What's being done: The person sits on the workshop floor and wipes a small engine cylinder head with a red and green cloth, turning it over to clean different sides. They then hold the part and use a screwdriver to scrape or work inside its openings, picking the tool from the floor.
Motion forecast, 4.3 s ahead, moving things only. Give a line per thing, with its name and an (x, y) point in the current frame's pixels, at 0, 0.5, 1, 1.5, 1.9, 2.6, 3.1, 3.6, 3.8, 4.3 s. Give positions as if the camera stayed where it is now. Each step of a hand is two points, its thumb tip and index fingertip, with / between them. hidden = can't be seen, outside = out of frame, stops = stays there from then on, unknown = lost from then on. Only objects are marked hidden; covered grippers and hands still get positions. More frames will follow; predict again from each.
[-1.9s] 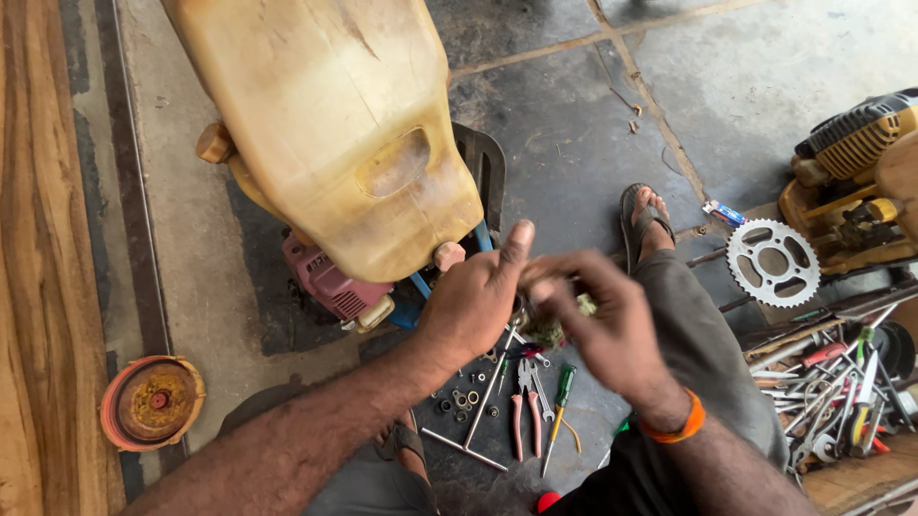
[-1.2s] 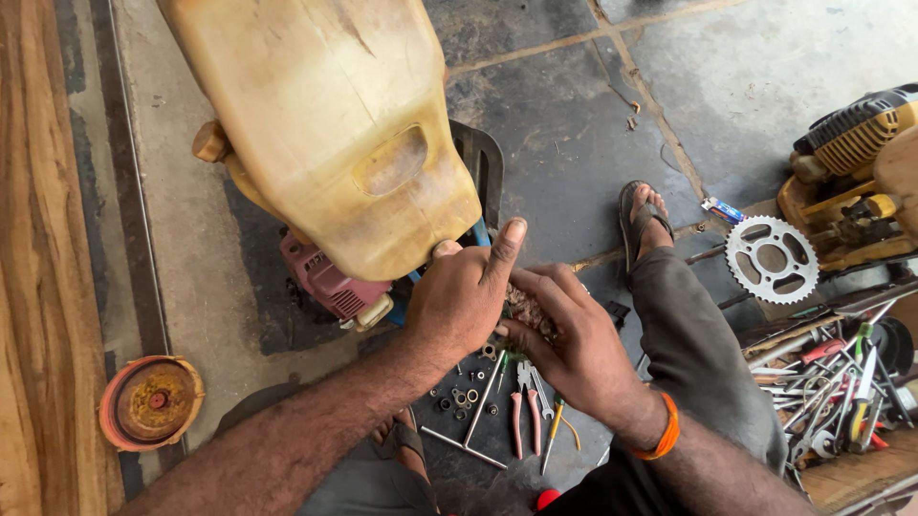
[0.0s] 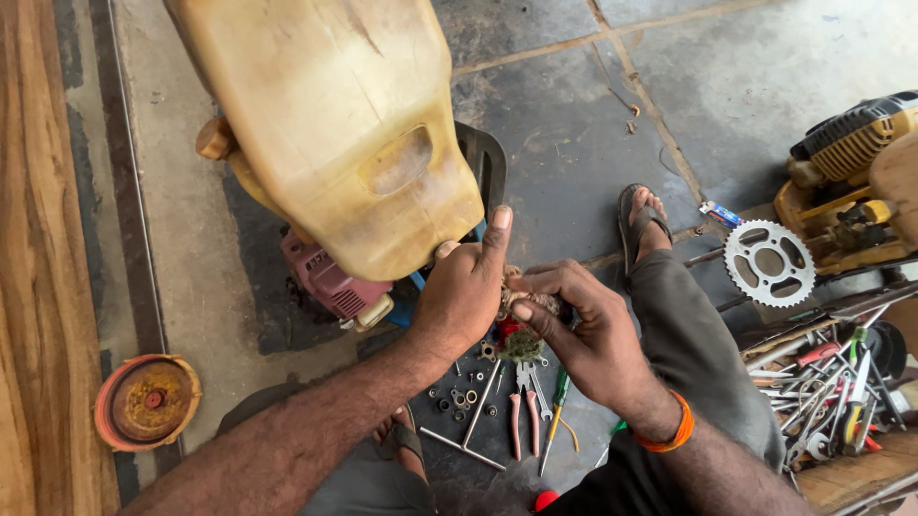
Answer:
red and green cloth: (525, 318) (551, 317) (530, 334) (568, 301) (580, 294) (550, 332) (577, 303) (570, 334) (587, 324) (566, 315)
small metal cylinder head: (506, 290) (511, 291) (516, 293) hidden hidden hidden hidden (509, 279) (511, 288) (529, 286)
left hand: (505, 219)/(498, 295) (550, 250)/(542, 311) (514, 223)/(502, 298) (557, 264)/(531, 303) (544, 243)/(543, 226) (570, 280)/(527, 200) (551, 263)/(537, 206) (499, 197)/(538, 244) (531, 222)/(518, 265) (563, 300)/(546, 296)
right hand: (518, 314)/(516, 287) (536, 295)/(541, 289) (524, 316)/(527, 297) (541, 297)/(554, 272) (584, 259)/(582, 251) (542, 294)/(532, 292) (604, 243)/(568, 249) (604, 239)/(579, 253) (636, 219)/(600, 242) (699, 206)/(628, 219)

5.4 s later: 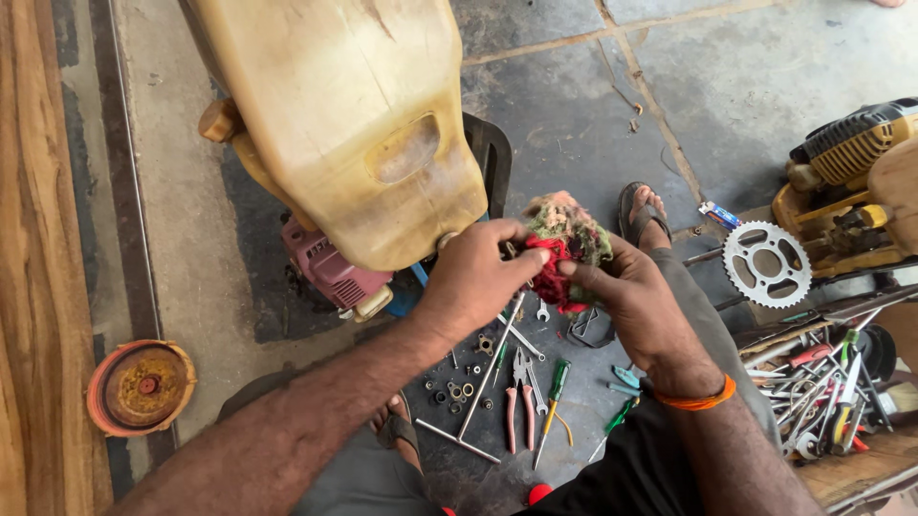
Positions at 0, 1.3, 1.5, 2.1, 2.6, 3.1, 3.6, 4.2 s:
red and green cloth: (561, 249) (580, 266) (576, 279) (551, 286) (575, 279) (581, 270) (561, 266) (586, 276)
small metal cylinder head: (509, 251) (526, 258) (515, 249) (521, 271) (518, 257) (515, 260) (490, 247) (516, 267)
left hand: (548, 254)/(531, 237) (570, 267)/(555, 245) (551, 247)/(547, 240) (553, 246)/(561, 248) (541, 242)/(543, 245) (557, 254)/(548, 264) (534, 239)/(534, 251) (554, 263)/(548, 268)
right hand: (573, 271)/(562, 245) (579, 278)/(589, 264) (580, 293)/(579, 267) (557, 281)/(550, 253) (601, 253)/(602, 236) (577, 266)/(577, 239) (558, 287)/(570, 246) (569, 277)/(574, 258)

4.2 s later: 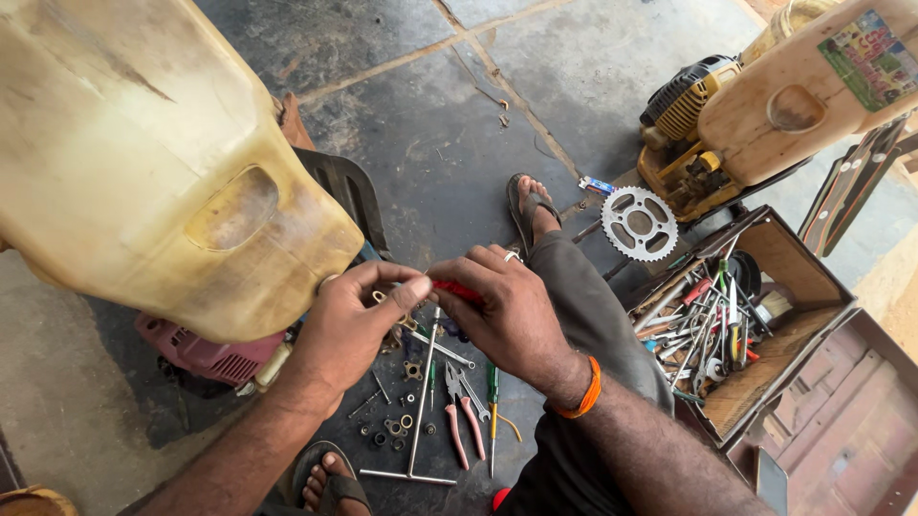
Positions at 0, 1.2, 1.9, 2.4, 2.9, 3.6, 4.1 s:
red and green cloth: (453, 292) (451, 293) (444, 322) (407, 323) (423, 354) (446, 368) (429, 366)
small metal cylinder head: (384, 301) (391, 314) (390, 316) (398, 317) hidden hidden hidden
left hand: (419, 288)/(420, 292) (415, 279)/(418, 305) (375, 246)/(410, 294) (383, 259)/(406, 313) (380, 265)/(382, 291) (361, 254)/(386, 263) (367, 251)/(385, 263)
right hand: (435, 299)/(434, 279) (431, 304)/(427, 275) (430, 318)/(424, 302) (403, 354)/(397, 334) (396, 360)/(386, 340) (428, 304)/(420, 313) (405, 340)/(407, 332)

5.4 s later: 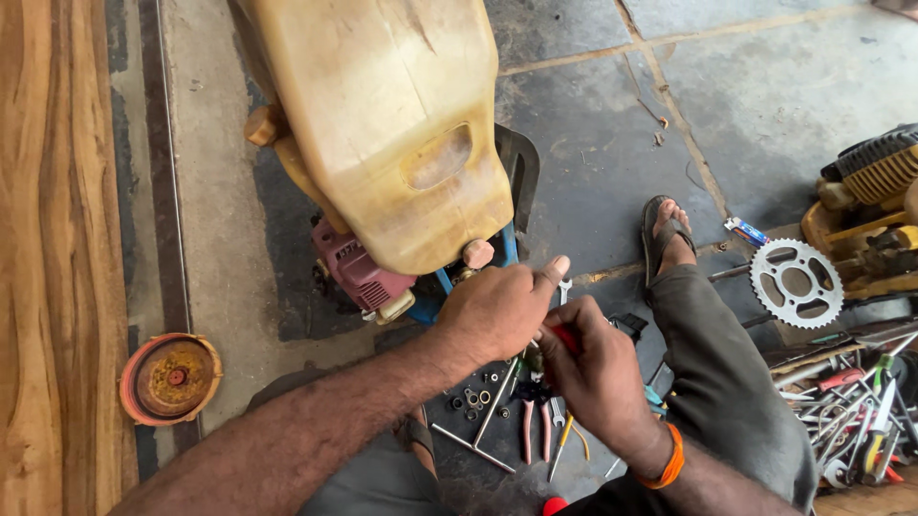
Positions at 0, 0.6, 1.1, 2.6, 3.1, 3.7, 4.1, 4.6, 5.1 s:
red and green cloth: (552, 351) (581, 419) (589, 369) (586, 366) (593, 317) (608, 318) (588, 310) (600, 313) (540, 331)
small metal cylinder head: hidden hidden hidden hidden (515, 266) (538, 271) (552, 290) (552, 288) (550, 275)
left hand: (552, 295)/(552, 263) (644, 361)/(587, 310) (650, 311)/(585, 283) (626, 267)/(587, 238) (516, 184)/(546, 253) (538, 238)/(554, 251) (554, 259)/(567, 268) (559, 257)/(560, 267) (541, 241)/(540, 253)
right hand: (539, 337)/(554, 329) (590, 335)/(567, 333) (601, 307)/(580, 307) (586, 313)/(576, 310) (600, 281)/(590, 270) (626, 271)/(609, 257) (574, 298)/(577, 283) (597, 280)/(600, 267) (547, 301)/(549, 262)

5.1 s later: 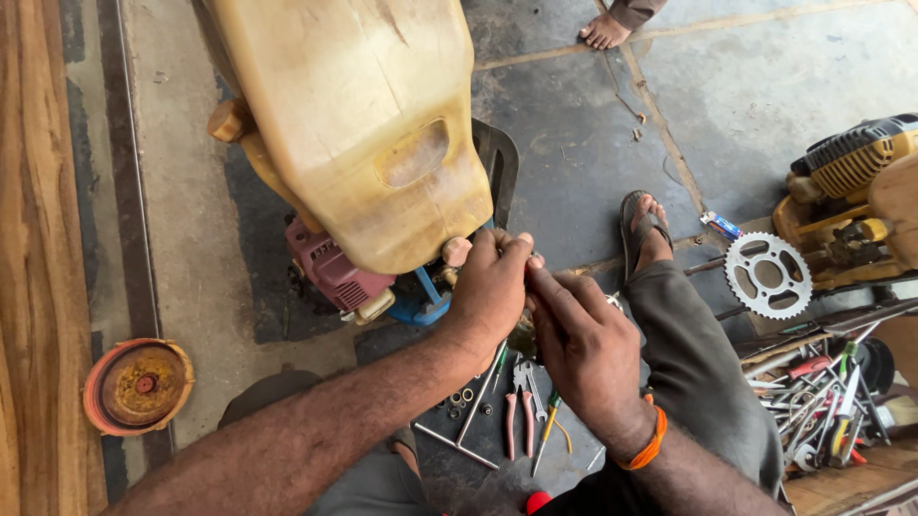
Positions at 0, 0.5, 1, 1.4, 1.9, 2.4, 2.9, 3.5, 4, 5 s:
red and green cloth: (525, 333) (576, 307) (569, 320) (572, 324) (573, 323) (565, 335) (586, 344) (583, 338) (561, 384) (552, 385)
small metal cylinder head: (534, 274) (532, 260) (532, 254) (544, 260) (537, 267) (531, 272) (543, 288) (515, 262) (536, 272) (456, 214)
left hand: (524, 240)/(523, 252) (550, 251)/(548, 251) (523, 227)/(530, 212) (556, 259)/(564, 251) (527, 246)/(538, 230) (520, 220)/(547, 234) (574, 265)/(565, 276) (553, 252)/(540, 273) (561, 231)/(555, 261) (491, 188)/(487, 225)
right hand: (531, 302)/(533, 262) (554, 284)/(560, 263) (583, 281)/(581, 270) (566, 286)/(568, 273) (583, 287)/(583, 273) (572, 301)/(571, 296) (606, 282)/(587, 278) (586, 301)/(580, 297) (545, 381)/(541, 376) (497, 312)/(511, 318)

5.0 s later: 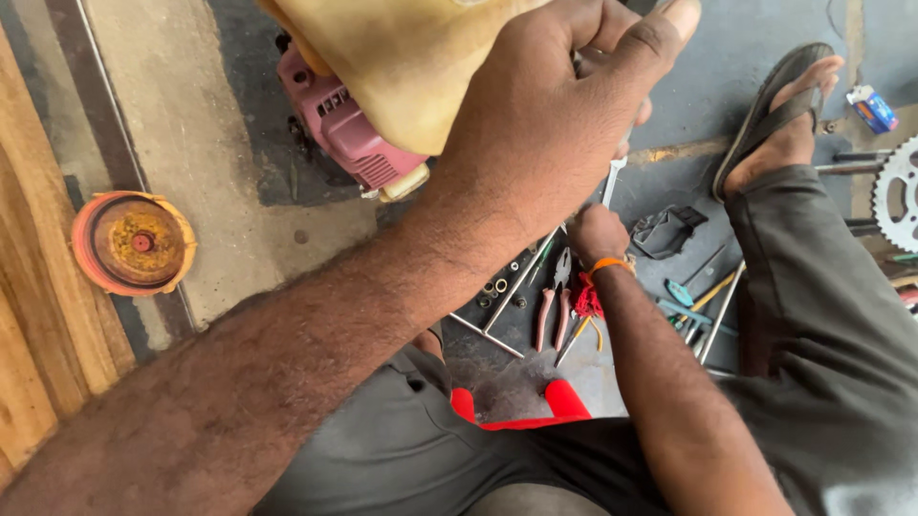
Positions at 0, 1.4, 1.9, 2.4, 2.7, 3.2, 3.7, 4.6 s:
small metal cylinder head: (591, 60) (785, 340) (650, 302) (628, 234) (633, 236) (632, 226) (640, 231) (624, 233)
small green-handled screwdriver: (541, 258) outside (815, 215) (832, 289) (755, 322) (725, 300) (709, 285) (702, 294)
left hand: (703, 3)/(642, 90) outside/(902, 223) (679, 232)/(700, 218) (644, 139)/(699, 151) (609, 173)/(713, 162) (616, 156)/(676, 157) (627, 154)/(701, 166) (595, 96)/(688, 183)
right hand: (560, 199)/(576, 207) outside (870, 243)/outside (880, 316)/outside (766, 348)/(864, 335) (736, 329)/(793, 306) (722, 319)/(776, 287) (723, 329)/(778, 305)

